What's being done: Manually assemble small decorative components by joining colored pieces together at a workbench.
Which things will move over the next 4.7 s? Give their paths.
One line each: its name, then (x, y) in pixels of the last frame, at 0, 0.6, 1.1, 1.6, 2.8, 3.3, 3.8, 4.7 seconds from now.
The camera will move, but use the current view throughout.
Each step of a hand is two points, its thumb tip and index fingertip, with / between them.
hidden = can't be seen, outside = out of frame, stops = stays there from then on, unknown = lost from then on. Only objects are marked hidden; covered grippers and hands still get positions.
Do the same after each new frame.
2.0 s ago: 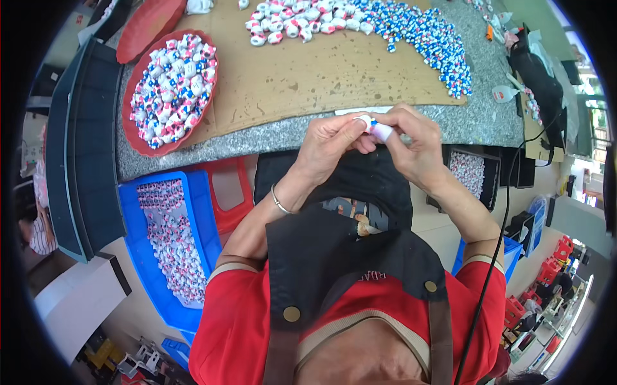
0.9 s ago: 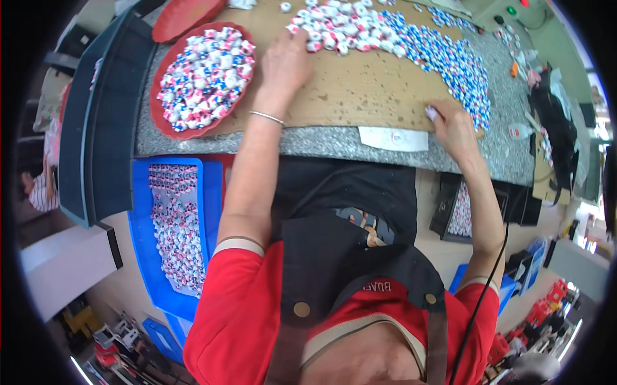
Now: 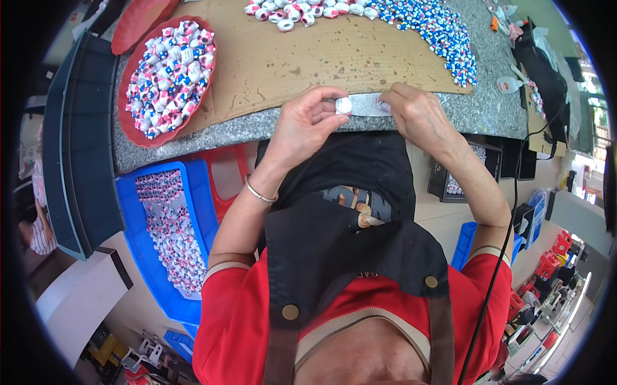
white and pink figurine head: (343, 106) (372, 115) (327, 109) hidden hidden hidden hidden hidden
small blue and white figurine body: (381, 100) (386, 114) (340, 111) hidden hidden hidden hidden hidden
white and pink figurine head: hidden hidden hidden hidden (337, 94) (336, 96) (362, 107) (233, 59)
small blue and white figurine body: hidden hidden hidden hidden (404, 68) (383, 101) (387, 102) (244, 52)
left hand: (345, 119)/(346, 96) (367, 122)/(377, 104) (327, 112)/(336, 102) (229, 44)/(229, 34) (336, 106)/(338, 83) (339, 109)/(336, 87) (361, 119)/(361, 100) (237, 66)/(237, 52)
right hand: (394, 106)/(392, 104) (395, 114)/(388, 107) (349, 111)/(341, 105) (390, 22)/(389, 19) (412, 70)/(409, 63) (397, 109)/(392, 105) (393, 104)/(387, 99) (402, 44)/(397, 35)

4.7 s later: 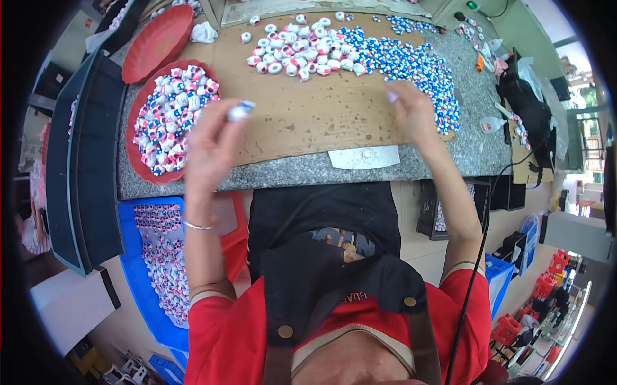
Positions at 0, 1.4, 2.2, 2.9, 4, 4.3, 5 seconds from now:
white and pink figurine head: hidden (311, 151) (358, 171) (166, 109) hidden hidden hidden
small blue and white figurine body: hidden (369, 153) (367, 173) (170, 103) hidden hidden hidden
white and pink figurine head: hidden hidden hidden hidden (306, 69) (313, 87) (323, 151)
small blue and white figurine body: hidden hidden hidden hidden hidden (367, 108) (376, 153)
left hand: (240, 120)/(241, 106) (311, 163)/(314, 140) (355, 173)/(364, 163) (169, 115)/(164, 99) (308, 84)/(308, 73) (315, 92)/(317, 81) (321, 161)/(325, 139)
right hand: (389, 97)/(385, 89) (381, 156)/(376, 153) (374, 172)/(369, 165) (396, 72)/(392, 62) (377, 104)/(365, 95) (379, 114)/(374, 108) (384, 156)/(379, 149)

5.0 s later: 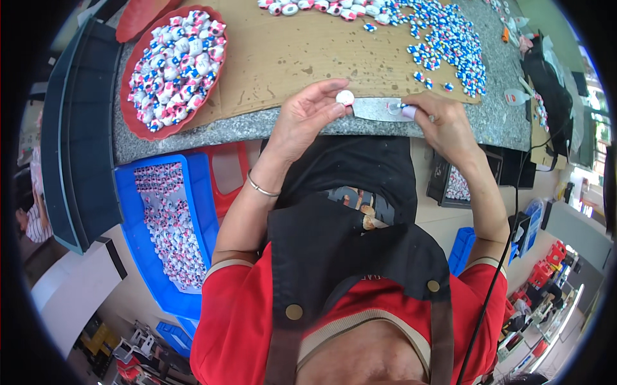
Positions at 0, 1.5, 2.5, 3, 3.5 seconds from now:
red scalloped plastic bowl: (174, 73) (174, 73) (174, 73) (165, 59) hidden
heap of assembled white, pink and blue figurines: (177, 70) (177, 70) (177, 70) (166, 52) hidden
small clear glue bottle: (516, 97) (516, 97) (518, 96) (468, 113) (428, 113)
white and pink figurine head: (345, 98) (385, 124) hidden hidden hidden
small blue and white figurine body: (402, 106) (395, 127) hidden hidden hidden
left hand: (342, 108)/(347, 85) (383, 126)/(394, 122) (128, 109)/(117, 114) (121, 112)/(128, 106) (27, 193)/(31, 185)
right hand: (411, 110)/(406, 102) (398, 126)/(395, 122) (509, 87)/(512, 85) (466, 116)/(460, 98) (427, 123)/(427, 100)

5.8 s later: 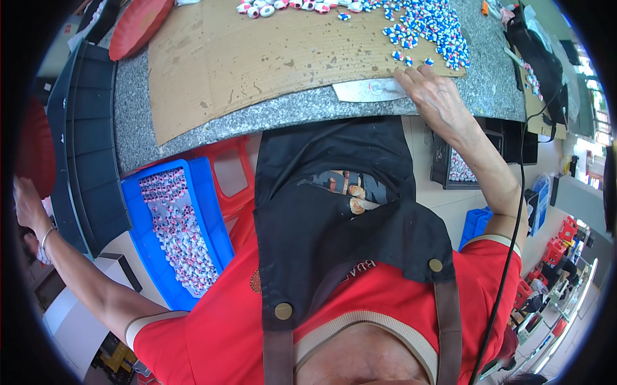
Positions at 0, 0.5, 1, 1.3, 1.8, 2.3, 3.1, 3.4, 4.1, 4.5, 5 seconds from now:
red scalloped plastic bowl: hidden hidden (43, 124) (163, 91) (174, 89) stops
small clear glue bottle: (405, 89) (408, 88) (410, 87) (483, 69) (488, 67) stops
white and pink figurine head: hidden hidden hidden hidden hidden hidden (287, 33) (318, 62) (331, 84) (353, 89) (369, 109)
small blue and white figurine body: hidden hidden hidden hidden hidden hidden (383, 50) (390, 45) (374, 87) (382, 85) (377, 107)
right hand: (417, 91)/(405, 75) (421, 91)/(411, 78) (410, 98)/(409, 82) (474, 68)/(479, 61) (476, 93)/(486, 86) (399, 63)/(392, 55) (390, 54)/(387, 47) (396, 50)/(393, 42) (392, 90)/(381, 83) (390, 88)/(384, 80) (385, 104)/(379, 96)

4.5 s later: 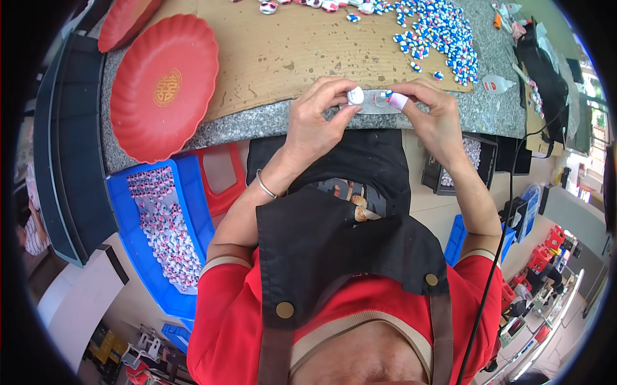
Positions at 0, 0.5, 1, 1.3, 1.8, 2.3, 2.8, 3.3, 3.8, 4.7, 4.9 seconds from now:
white and pink figurine head: (355, 95) (372, 119) (178, 86) (139, 126) stops
small blue and white figurine body: (387, 95) (383, 119) (181, 77) (143, 132) stops
white and pink figurine head: hidden hidden hidden hidden (330, 74) (338, 91) (351, 95) (379, 116) (255, 66) (137, 84) (137, 84)
small blue and white figurine body: hidden hidden hidden hidden (401, 75) (391, 96) (388, 96) (391, 116) (268, 60) (142, 76) (142, 76)
white and pink figurine head: hidden hidden hidden hidden hidden hidden hidden hidden hidden (303, 10) (324, 61)
left hand: (357, 108)/(355, 86) (372, 121)/(385, 112) (175, 92)/(169, 71) (267, 17)/(261, 5) (324, 80)/(333, 64) (336, 97)/(339, 73) (354, 110)/(353, 89) (375, 123)/(387, 107) (262, 75)/(263, 57) (311, 18)/(310, 7) (319, 68)/(327, 51)
right hand: (396, 101)/(391, 91) (391, 120)/(385, 111) (417, 73)/(413, 65) (418, 73)/(411, 61) (405, 78)/(398, 67) (404, 100)/(396, 90) (399, 100)/(393, 92) (397, 118)/(391, 107) (404, 55)/(399, 50) (405, 59)/(400, 50) (411, 68)/(411, 59)

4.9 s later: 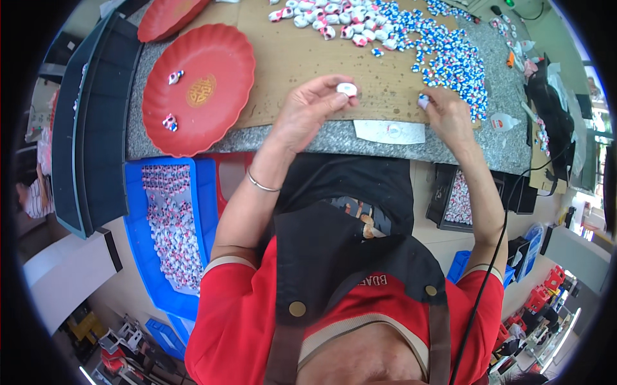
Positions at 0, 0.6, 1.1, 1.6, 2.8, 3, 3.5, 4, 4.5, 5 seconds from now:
white and pink figurine head: (347, 90) (352, 116) (357, 105) (356, 109) (377, 127) (387, 138) (305, 95) (165, 103) stops
small blue and white figurine body: hidden hidden hidden (414, 101) (401, 127) (401, 139) (320, 91) (160, 107) stops
white and pink figurine head: hidden hidden hidden hidden hidden hidden hidden hidden (354, 40) (356, 97)
left hand: (342, 95)/(350, 80) (343, 117)/(354, 105) (351, 111)/(359, 91) (356, 117)/(359, 96) (374, 137)/(379, 118) (385, 144)/(396, 128) (313, 103)/(320, 88) (336, 39)/(337, 33) (354, 49)/(356, 32) (354, 107)/(363, 83)
right hand: (424, 102)/(425, 94) (429, 100)/(427, 83) (431, 89)/(431, 82) (416, 102)/(418, 97) (403, 130)/(398, 122) (404, 140)/(398, 130) (431, 116)/(428, 105) (441, 107)/(438, 102) (434, 101)/(429, 86) (434, 106)/(429, 98)

